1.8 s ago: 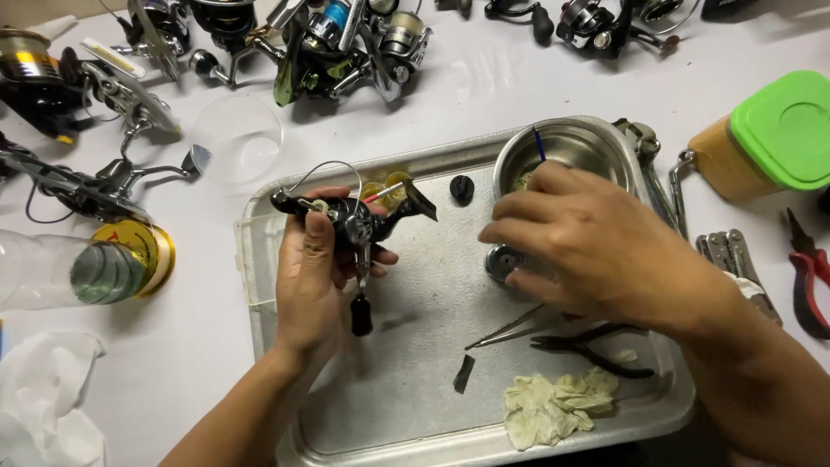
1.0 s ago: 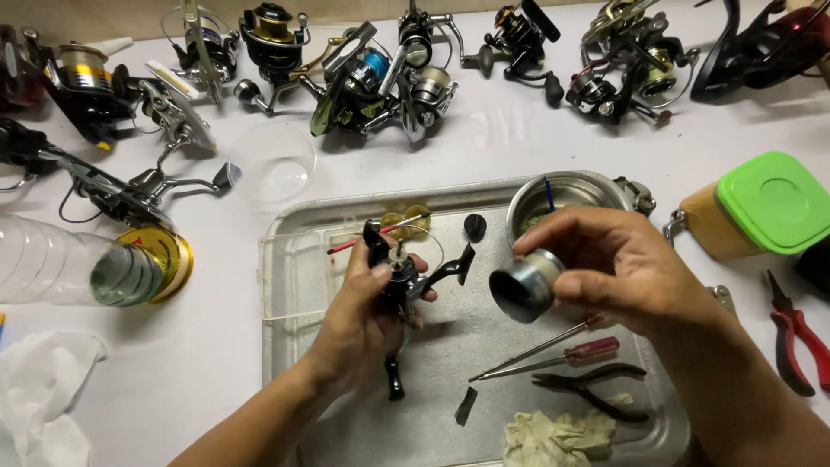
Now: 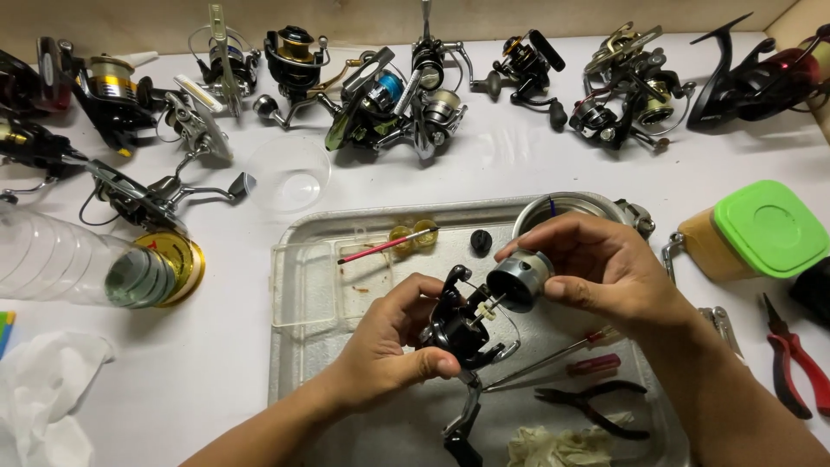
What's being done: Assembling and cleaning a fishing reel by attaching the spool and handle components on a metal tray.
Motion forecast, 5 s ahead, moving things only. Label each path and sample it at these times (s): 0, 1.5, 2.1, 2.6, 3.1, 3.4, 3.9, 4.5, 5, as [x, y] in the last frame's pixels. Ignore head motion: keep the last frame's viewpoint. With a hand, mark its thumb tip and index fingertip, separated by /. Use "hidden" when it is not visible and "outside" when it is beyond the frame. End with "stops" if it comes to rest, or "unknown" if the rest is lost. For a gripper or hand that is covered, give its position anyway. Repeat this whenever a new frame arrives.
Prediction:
black spinning reel body: [456, 330] [450, 317] [444, 315] [436, 332] [404, 295] [400, 292] [403, 297] [405, 294] [408, 308]
silver reel spool: [520, 279] [494, 314] [487, 311] [479, 335] [441, 282] [439, 279] [440, 283] [443, 283] [450, 299]
black drag knob: [481, 243] [481, 243] [481, 243] [481, 243] [481, 243] [481, 243] [488, 230] [530, 300] [531, 311]
left hand: [462, 364]/[452, 311] [465, 349]/[462, 283] [460, 342]/[457, 284] [476, 371]/[455, 297] [437, 311]/[410, 266] [435, 304]/[410, 265] [439, 308]/[417, 273] [439, 308]/[418, 275] [443, 326]/[422, 282]
right hand: [544, 288]/[520, 247] [513, 342]/[504, 283] [508, 335]/[500, 288] [500, 374]/[491, 304] [531, 244]/[528, 233] [490, 245]/[496, 242] [479, 248]/[481, 225] [544, 327]/[541, 281] [554, 333]/[537, 291]

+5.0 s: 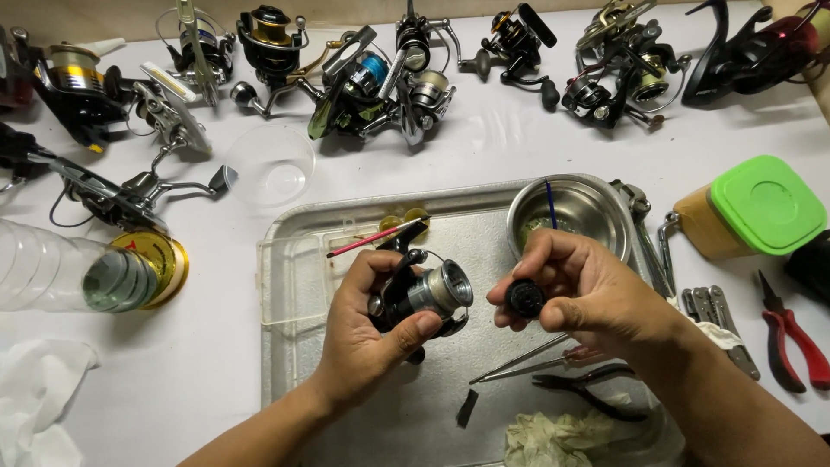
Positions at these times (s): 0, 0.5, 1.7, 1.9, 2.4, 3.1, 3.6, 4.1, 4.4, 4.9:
black spinning reel body: [398, 300] [401, 299] [421, 319] [423, 321] [422, 324] [425, 320] [426, 321] [424, 318] [418, 313] [414, 307]
silver reel spool: [441, 289] [443, 290] [468, 320] [470, 322] [471, 324] [470, 317] [470, 318] [468, 321] [462, 314] [460, 305]
black drag knob: [524, 298] [523, 299] [503, 316] [505, 317] [506, 317] [504, 310] [505, 312] [501, 314] [497, 315] [507, 288]
left hand: [434, 317]/[411, 273] [435, 320]/[412, 275] [460, 350]/[438, 295] [462, 351]/[440, 295] [462, 356]/[439, 297] [464, 346]/[438, 292] [463, 349]/[439, 292] [463, 349]/[439, 296] [456, 341]/[434, 289] [450, 330]/[428, 283]
right hand: [548, 321]/[530, 277] [540, 318]/[527, 282] [496, 350]/[507, 306] [500, 350]/[507, 307] [502, 355]/[512, 309] [502, 344]/[510, 305] [505, 347]/[513, 310] [501, 348]/[506, 309] [494, 347]/[500, 304] [520, 291]/[511, 279]

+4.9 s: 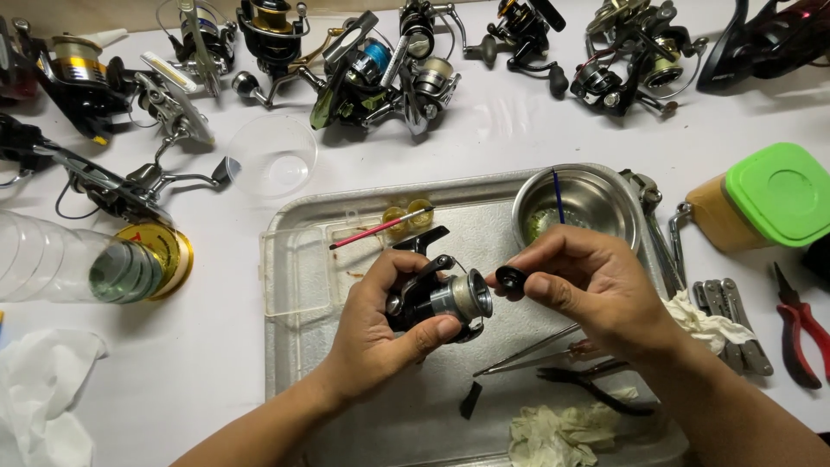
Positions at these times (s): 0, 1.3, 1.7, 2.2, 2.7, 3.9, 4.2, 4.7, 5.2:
black spinning reel body: [416, 300] [430, 317] [434, 324] [442, 336] [428, 323] [426, 322] [420, 313] [428, 329] [417, 310]
silver reel spool: [463, 297] [478, 312] [482, 319] [487, 323] [474, 316] [474, 317] [470, 311] [477, 325] [465, 305]
black drag knob: [511, 280] [506, 296] [511, 310] [504, 315] [498, 311] [494, 309] [492, 306] [501, 322] [487, 302]
left hand: [453, 323]/[431, 275] [472, 340]/[442, 292] [478, 349]/[449, 297] [482, 356]/[446, 309] [469, 348]/[439, 295] [471, 344]/[441, 294] [464, 339]/[434, 290] [473, 353]/[440, 302] [458, 332]/[429, 288]
right hand: [524, 284]/[515, 272] [514, 313]/[508, 287] [519, 332]/[519, 313] [509, 318]/[504, 308] [504, 319]/[502, 305] [500, 303]/[503, 307] [499, 307]/[499, 290] [510, 323]/[508, 308] [494, 310]/[494, 287]

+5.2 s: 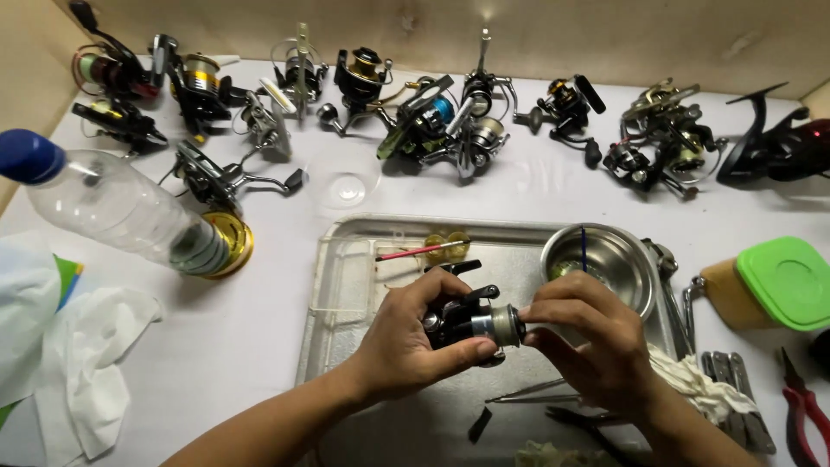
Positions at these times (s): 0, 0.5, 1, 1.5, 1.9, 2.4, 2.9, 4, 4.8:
silver reel spool: [498, 326] [499, 327] [505, 339] [496, 330] [493, 326] [500, 336] [499, 344] [503, 335] [502, 335]
black drag knob: [519, 326] [520, 325] [524, 338] [518, 329] [518, 327] [518, 338] [523, 345] [522, 334] [523, 332]
left hand: [490, 348]/[468, 306] [492, 349]/[470, 305] [498, 362]/[477, 313] [488, 346]/[470, 309] [483, 336]/[469, 307] [493, 355]/[474, 315] [486, 352]/[473, 319] [499, 359]/[476, 312] [496, 355]/[473, 311]
right hand: [523, 334]/[526, 313] [530, 324]/[528, 315] [528, 326]/[536, 350] [528, 328]/[530, 326] [528, 327]/[528, 321] [524, 333]/[535, 349] [530, 350]/[528, 329] [529, 327]/[535, 343] [531, 334]/[530, 320]

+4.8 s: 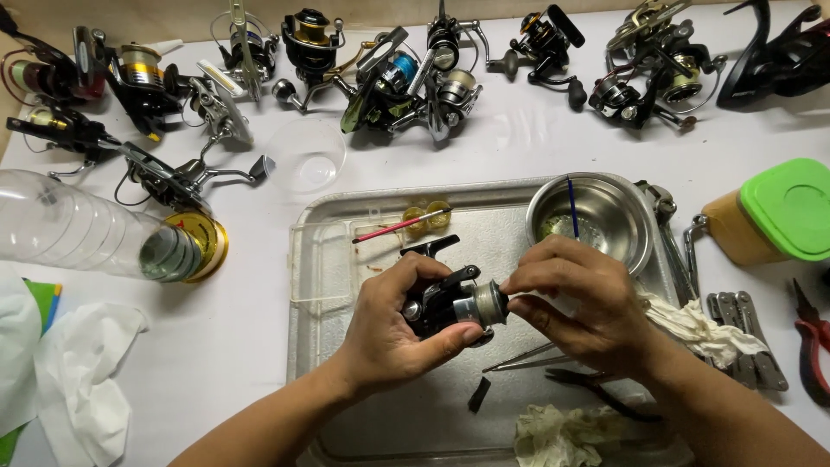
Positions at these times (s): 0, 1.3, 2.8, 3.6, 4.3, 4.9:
black spinning reel body: [436, 307] [444, 311] [447, 315] [449, 313] [445, 306] [476, 341]
silver reel spool: [481, 306] [487, 309] [485, 301] [485, 298] [489, 296] [519, 321]
left hand: [476, 328]/[449, 285] [485, 335]/[457, 288] [485, 332]/[457, 294] [490, 327]/[463, 296] [483, 318]/[474, 305] [499, 392]/[511, 413]
right hand: [510, 303]/[508, 287] [506, 287]/[519, 317] [505, 284]/[507, 290] [504, 283]/[509, 298] [512, 274]/[502, 278] [521, 318]/[495, 307]

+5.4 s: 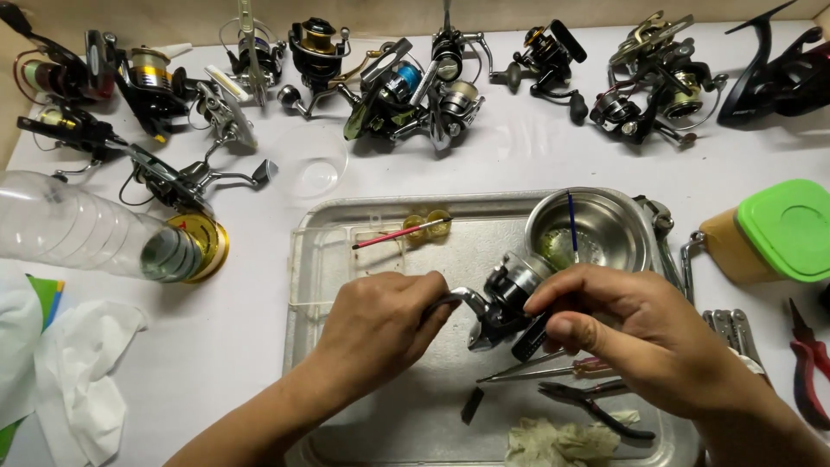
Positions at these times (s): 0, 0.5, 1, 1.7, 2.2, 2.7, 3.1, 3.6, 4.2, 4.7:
black spinning reel body: [501, 314] [484, 295] [492, 298] [466, 321] [481, 334] [493, 299] [512, 291] [520, 296] [530, 294] [552, 298]
silver reel spool: [523, 275] [487, 245] [499, 254] [465, 277] [479, 286] [492, 253] [502, 249] [510, 245] [518, 250] [547, 239]
black drag knob: hidden [489, 229] [503, 238] [466, 263] [480, 270] [493, 239] [500, 235] [507, 229] [514, 232] [549, 219]
left hand: [453, 304]/[430, 305] [452, 363]/[459, 348] [438, 358]/[426, 341] [405, 290]/[401, 287] [405, 303]/[402, 293] [455, 366]/[443, 360] [472, 367]/[460, 356] [500, 403]/[484, 385] [501, 401]/[480, 396] [367, 250]/[360, 221]
right hand: [556, 326]/[530, 311] [517, 327]/[500, 330] [539, 326]/[522, 354] [502, 362]/[500, 384] [531, 365]/[524, 397] [526, 340]/[514, 372] [538, 328]/[540, 373] [566, 310]/[567, 348] [572, 313]/[576, 354] [643, 335]/[630, 373]

